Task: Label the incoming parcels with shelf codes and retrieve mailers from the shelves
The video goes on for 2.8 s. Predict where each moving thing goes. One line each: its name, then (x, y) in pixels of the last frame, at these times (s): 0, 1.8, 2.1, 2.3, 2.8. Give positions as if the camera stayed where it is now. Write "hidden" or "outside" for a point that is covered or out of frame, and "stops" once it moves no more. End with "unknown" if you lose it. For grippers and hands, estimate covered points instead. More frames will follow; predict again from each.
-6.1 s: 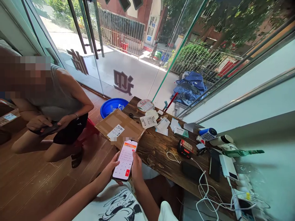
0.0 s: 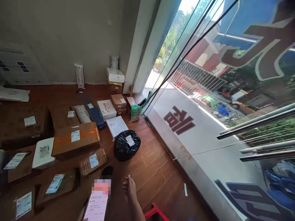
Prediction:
smartphone: hidden hidden hidden (112, 190) outside
black plastic-wrapped parcel: (127, 145) hidden hidden hidden outside

